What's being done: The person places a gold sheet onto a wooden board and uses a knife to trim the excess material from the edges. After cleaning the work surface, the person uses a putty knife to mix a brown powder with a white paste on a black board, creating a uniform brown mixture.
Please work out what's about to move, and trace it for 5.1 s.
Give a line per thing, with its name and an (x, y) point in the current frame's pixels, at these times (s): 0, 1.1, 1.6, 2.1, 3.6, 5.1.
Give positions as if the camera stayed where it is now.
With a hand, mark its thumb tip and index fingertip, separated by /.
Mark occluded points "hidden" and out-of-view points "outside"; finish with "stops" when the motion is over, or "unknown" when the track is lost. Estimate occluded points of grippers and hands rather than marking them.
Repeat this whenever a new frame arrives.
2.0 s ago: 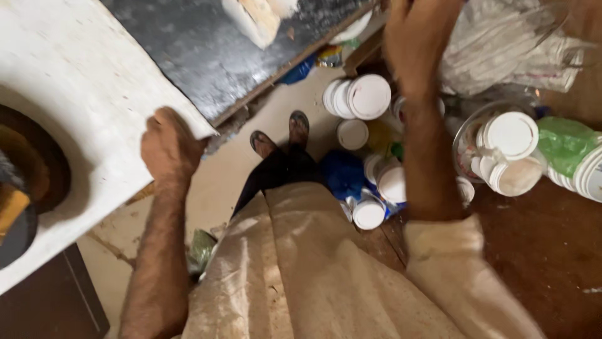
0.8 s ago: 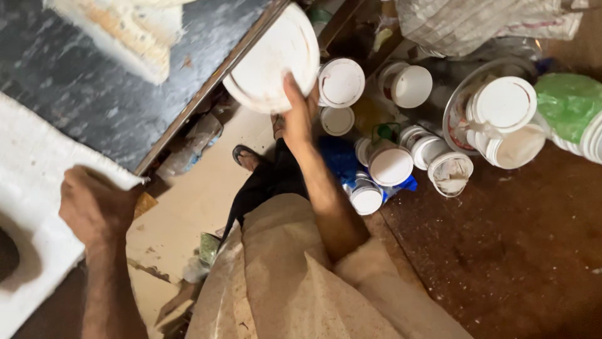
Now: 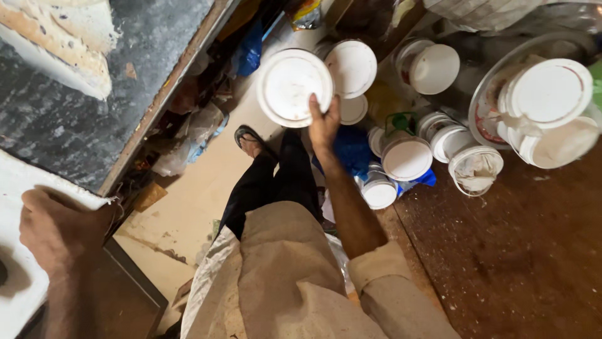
white lidded plastic tub: (294, 88) (202, 134) (313, 87) (233, 54) hidden hidden
bag of brown powder with red clip: hidden hidden hidden hidden outside (119, 65)
left hand: (114, 203)/(59, 210) (84, 214)/(58, 238) unknown
right hand: (314, 98)/(322, 91) (213, 133)/(223, 131) (328, 103)/(335, 100) (263, 80)/(278, 60) outside outside

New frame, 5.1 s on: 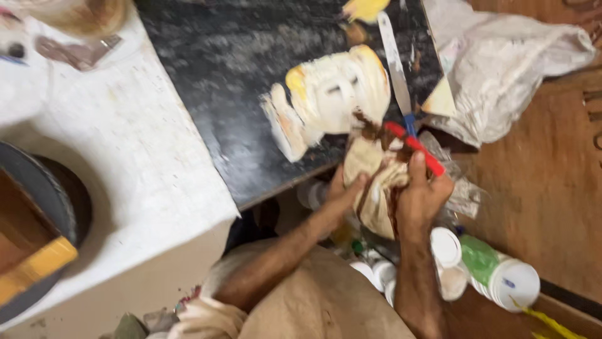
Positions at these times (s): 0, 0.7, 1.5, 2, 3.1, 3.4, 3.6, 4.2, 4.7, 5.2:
bag of brown powder with red clip: (384, 177) (373, 170) (372, 190) (311, 179) (303, 234) (342, 234) (349, 233) (344, 233) (335, 222) (333, 172)
left hand: (367, 179)/(361, 164) (359, 171)/(360, 161) (360, 181)/(354, 167) (283, 176)/(260, 126) (285, 268)/(277, 254) (304, 205)/(294, 196) (312, 171)/(299, 160) (283, 149)/(270, 143) (259, 164)/(245, 159) (254, 169)/(241, 165)
right hand: (422, 167)/(417, 163) (414, 154)/(409, 153) (417, 164)/(407, 166) (365, 204)/(357, 197) (349, 261)/(329, 256) (373, 261)/(358, 256) (375, 255)/(361, 250) (372, 248)/(359, 241) (369, 244)/(357, 233) (342, 171)/(334, 162)

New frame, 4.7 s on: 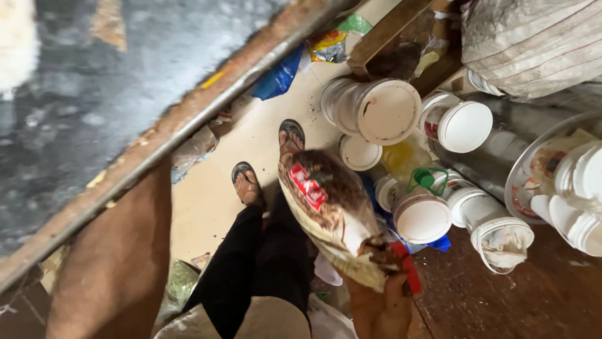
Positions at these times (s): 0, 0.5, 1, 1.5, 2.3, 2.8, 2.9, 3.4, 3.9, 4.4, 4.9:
bag of brown powder with red clip: (334, 217) (287, 103) (261, 81) hidden hidden hidden hidden hidden hidden hidden hidden
blue-handled palette knife: outside outside outside outside (557, 123) (343, 63) (348, 41) (333, 29) (291, 65) (313, 55) (317, 46)
left hand: (189, 98)/(166, 90) (175, 107)/(160, 100) (112, 239)/(105, 188) unknown
right hand: (408, 274)/(386, 241) (310, 101)/(296, 74) (238, 155)/(258, 121) unknown

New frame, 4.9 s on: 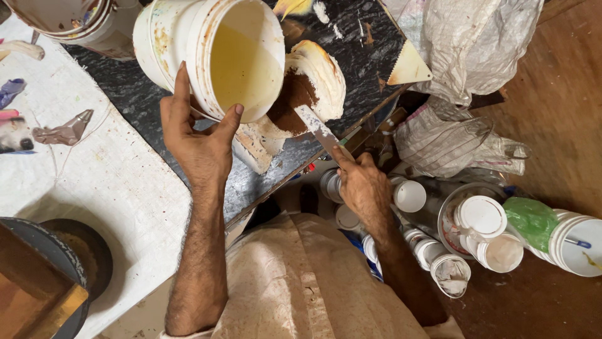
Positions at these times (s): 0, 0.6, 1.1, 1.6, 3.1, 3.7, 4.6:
blue-handled palette knife: (329, 141) (320, 138) (304, 131) (320, 117) (341, 85) (315, 120) (282, 78)
white bucket of yellow liquid: (218, 59) (174, 66) (106, 91) (83, 102) (74, 92) (71, 91) (82, 97)
left hand: (242, 110)/(184, 67) (172, 113)/(134, 90) (113, 132)/(83, 123) (88, 158)/(72, 158) (75, 121)/(65, 119) (55, 128)/(50, 123) (197, 259)/(170, 250)
right hand: (338, 171)/(335, 149) (333, 172)/(326, 150) (314, 167)/(312, 142) (327, 150)/(322, 134) (361, 119)/(349, 94) (317, 146)/(310, 125) (291, 111)/(285, 95)

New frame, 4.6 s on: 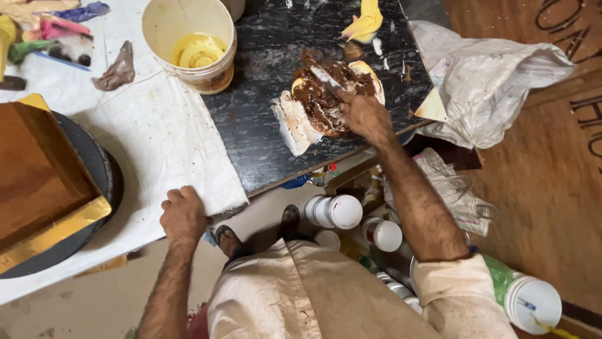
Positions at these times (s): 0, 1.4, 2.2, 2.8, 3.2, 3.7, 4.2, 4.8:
blue-handled palette knife: (334, 87) (337, 121) (305, 118) (323, 122) (348, 152) (348, 137) (321, 120) (303, 127)
right hand: (342, 108)/(339, 96) (337, 146)/(338, 131) (303, 137)/(307, 122) (323, 146)/(325, 129) (352, 177)/(353, 161) (348, 156)/(349, 139) (332, 144)/(328, 129) (311, 150)/(311, 133)

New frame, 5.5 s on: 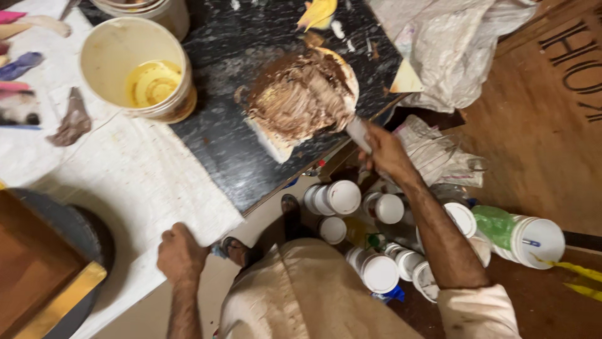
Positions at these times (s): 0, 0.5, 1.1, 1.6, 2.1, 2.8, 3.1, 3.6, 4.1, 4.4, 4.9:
blue-handled palette knife: (356, 130) (329, 152) (328, 126) (376, 89) (332, 86) (334, 115) (318, 141) (338, 172) (393, 90) (362, 77) (342, 123)
right hand: (367, 138)/(362, 124) (329, 176)/(342, 159) (335, 154)/(329, 129) (392, 128)/(390, 107) (349, 116)/(343, 92) (348, 145)/(331, 122) (335, 164)/(321, 141) (349, 171)/(340, 166) (393, 119)/(403, 97) (376, 104)/(376, 83) (356, 149)/(341, 127)

